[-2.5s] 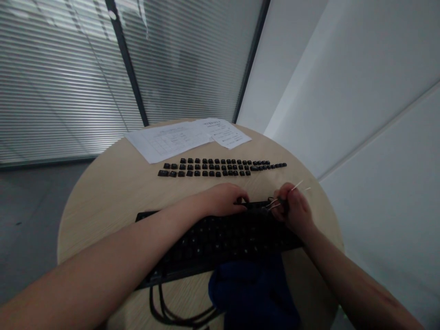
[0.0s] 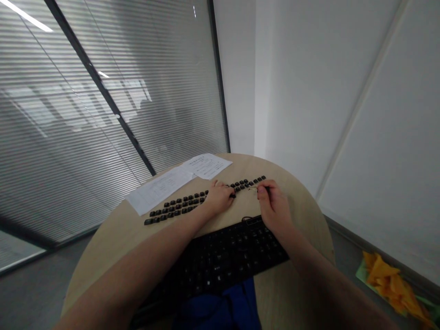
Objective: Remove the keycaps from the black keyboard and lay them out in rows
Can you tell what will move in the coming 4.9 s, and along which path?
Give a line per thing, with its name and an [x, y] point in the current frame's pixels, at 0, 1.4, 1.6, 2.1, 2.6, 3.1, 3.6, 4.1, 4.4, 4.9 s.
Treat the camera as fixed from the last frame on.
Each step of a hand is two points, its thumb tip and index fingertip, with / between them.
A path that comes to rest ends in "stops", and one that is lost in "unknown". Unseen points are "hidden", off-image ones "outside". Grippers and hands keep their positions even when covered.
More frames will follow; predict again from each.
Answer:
wire keycap puller: [262, 188] [236, 226] [238, 226] [241, 227] [251, 229] [254, 234] [255, 230] [219, 241] [209, 240] [226, 220]
black keycap: hidden hidden hidden hidden hidden hidden [243, 238] [206, 231] [202, 223] [210, 221]
left hand: [232, 198]/[233, 197] [206, 237]/[210, 237] [206, 236]/[212, 234] [206, 243]/[208, 240] [207, 242]/[212, 238] [208, 243]/[213, 238] [207, 242]/[212, 238] [203, 233]/[212, 224] [199, 231]/[206, 227] [201, 229]/[209, 223]
right hand: [260, 188]/[257, 189] [231, 226]/[242, 229] [234, 231]/[242, 231] [236, 233]/[237, 239] [241, 230]/[245, 233] [245, 237]/[248, 242] [248, 222]/[255, 230] [214, 244]/[211, 252] [201, 238]/[200, 249] [221, 221]/[210, 212]

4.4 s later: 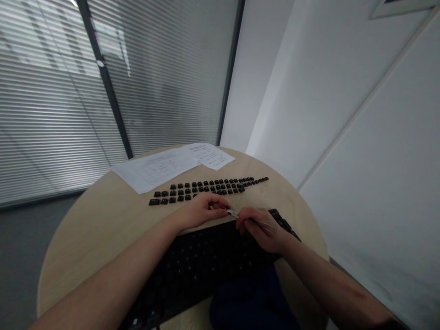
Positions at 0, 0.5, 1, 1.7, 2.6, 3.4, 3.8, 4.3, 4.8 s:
wire keycap puller: [252, 223] [264, 206] [248, 223] hidden hidden [275, 209] [277, 212] stops
black keycap: [226, 209] [228, 208] [231, 218] [250, 189] stops
left hand: [229, 215]/[230, 212] [227, 214]/[231, 210] [231, 224]/[226, 216] [223, 230]/[213, 229] stops
right hand: [243, 220]/[239, 231] [258, 207]/[246, 198] [234, 222]/[230, 216] [252, 190]/[251, 190] [250, 190]/[251, 189] [272, 210]/[269, 206] [269, 212]/[271, 215] stops

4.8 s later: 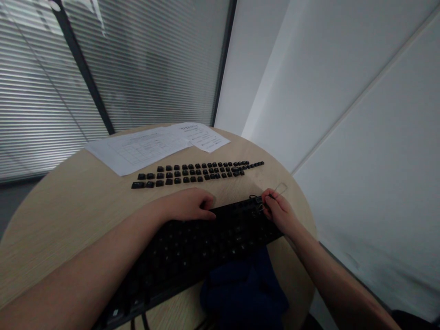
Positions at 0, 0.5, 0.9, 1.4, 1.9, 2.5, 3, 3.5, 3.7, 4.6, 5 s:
wire keycap puller: [269, 197] [268, 204] [280, 199] [261, 207] [246, 206] [246, 202] [238, 208] hidden hidden hidden [283, 192]
black keycap: hidden hidden [262, 206] [236, 204] [221, 194] [220, 197] [222, 203] [250, 171] stops
left hand: [213, 217]/[202, 213] [214, 217]/[202, 213] [213, 217]/[202, 213] [223, 208]/[226, 201] [221, 200]/[223, 199] [220, 204]/[217, 195] [220, 212]/[217, 203] [216, 205]/[214, 206] [215, 209]/[214, 210] [216, 205]/[214, 208] [214, 212]/[214, 210]
right hand: [261, 198]/[264, 203] [259, 208]/[260, 212] [275, 191]/[276, 198] [254, 209]/[252, 214] [239, 205]/[233, 210] [239, 195]/[229, 194] [224, 207]/[221, 200] [251, 175]/[251, 173] [251, 175]/[251, 173] [259, 165]/[257, 170] [284, 177]/[273, 192]

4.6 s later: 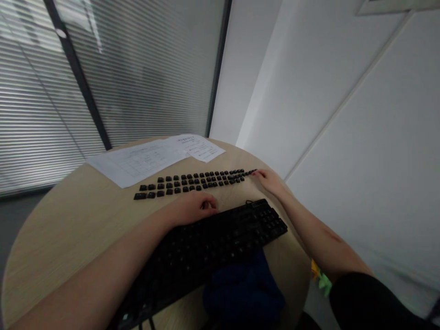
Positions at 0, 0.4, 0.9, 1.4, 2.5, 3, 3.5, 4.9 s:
wire keycap puller: hidden [276, 198] [272, 201] [266, 203] [262, 204] [236, 209] [244, 210] hidden
black keycap: hidden hidden hidden hidden [247, 204] [219, 198] [222, 203] [250, 181]
left hand: [216, 213]/[214, 216] [214, 220]/[214, 219] [214, 221]/[213, 220] [214, 221]/[213, 221] [221, 210]/[220, 211] [220, 205]/[220, 203] [221, 209]/[213, 203] [212, 218]/[203, 220]
right hand: [254, 174]/[252, 179] [276, 185]/[267, 198] [263, 198]/[264, 206] [257, 203]/[259, 211] [254, 201]/[253, 209] [230, 210]/[226, 216] [237, 202]/[226, 197] [250, 183]/[248, 182]

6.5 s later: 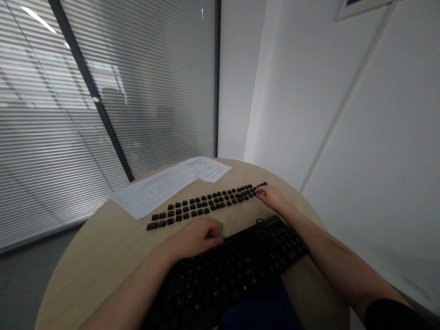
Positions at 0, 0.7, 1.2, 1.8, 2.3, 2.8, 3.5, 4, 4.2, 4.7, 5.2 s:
wire keycap puller: hidden [291, 193] [287, 219] [285, 219] [296, 219] [263, 220] [255, 222] [248, 240] [250, 232] hidden hidden
black keycap: hidden hidden hidden hidden [280, 232] [236, 231] [224, 224] [228, 236] [232, 231] [263, 190] [261, 191]
left hand: [221, 242]/[213, 245] [222, 243]/[212, 245] [222, 244]/[211, 245] [221, 245]/[212, 246] [222, 245]/[212, 245] [230, 231]/[231, 226] [227, 228]/[228, 219] [232, 241]/[226, 233] [232, 238]/[227, 230] [225, 239]/[223, 243] [224, 237]/[222, 241]
right hand: [257, 195]/[254, 194] [290, 177]/[276, 194] [281, 210]/[281, 220] [278, 216]/[281, 227] [290, 209]/[291, 220] [252, 220]/[254, 232] [252, 220]/[242, 216] [232, 239]/[231, 234] [238, 228]/[236, 224] [264, 191]/[264, 191] [263, 193]/[260, 190]

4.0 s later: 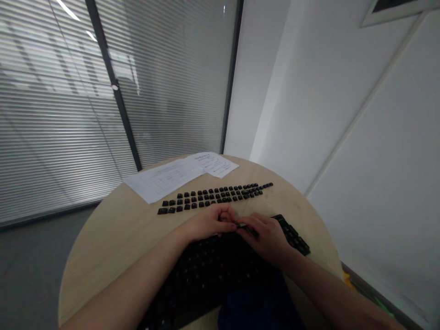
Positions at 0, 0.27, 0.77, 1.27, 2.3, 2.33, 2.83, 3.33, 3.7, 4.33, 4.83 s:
wire keycap puller: [253, 232] [256, 225] hidden hidden [300, 183] [302, 183] [302, 214] [297, 215] [294, 215] [292, 215] [302, 217]
black keycap: [236, 225] [240, 221] [269, 189] [267, 190] stops
left hand: [240, 230]/[232, 223] [239, 227]/[234, 221] [231, 229]/[228, 233] [230, 227]/[227, 231] [229, 226]/[225, 231] [229, 226]/[225, 231] [230, 227]/[226, 232] [229, 229]/[226, 233] stops
right hand: [238, 229]/[237, 225] [244, 220]/[243, 217] [269, 190]/[269, 190] [267, 192]/[265, 189] [303, 172]/[288, 174] [303, 172]/[288, 174] [288, 206]/[293, 216] [285, 206]/[290, 217] [281, 209]/[288, 219] [279, 211]/[285, 220] [291, 208]/[294, 219]

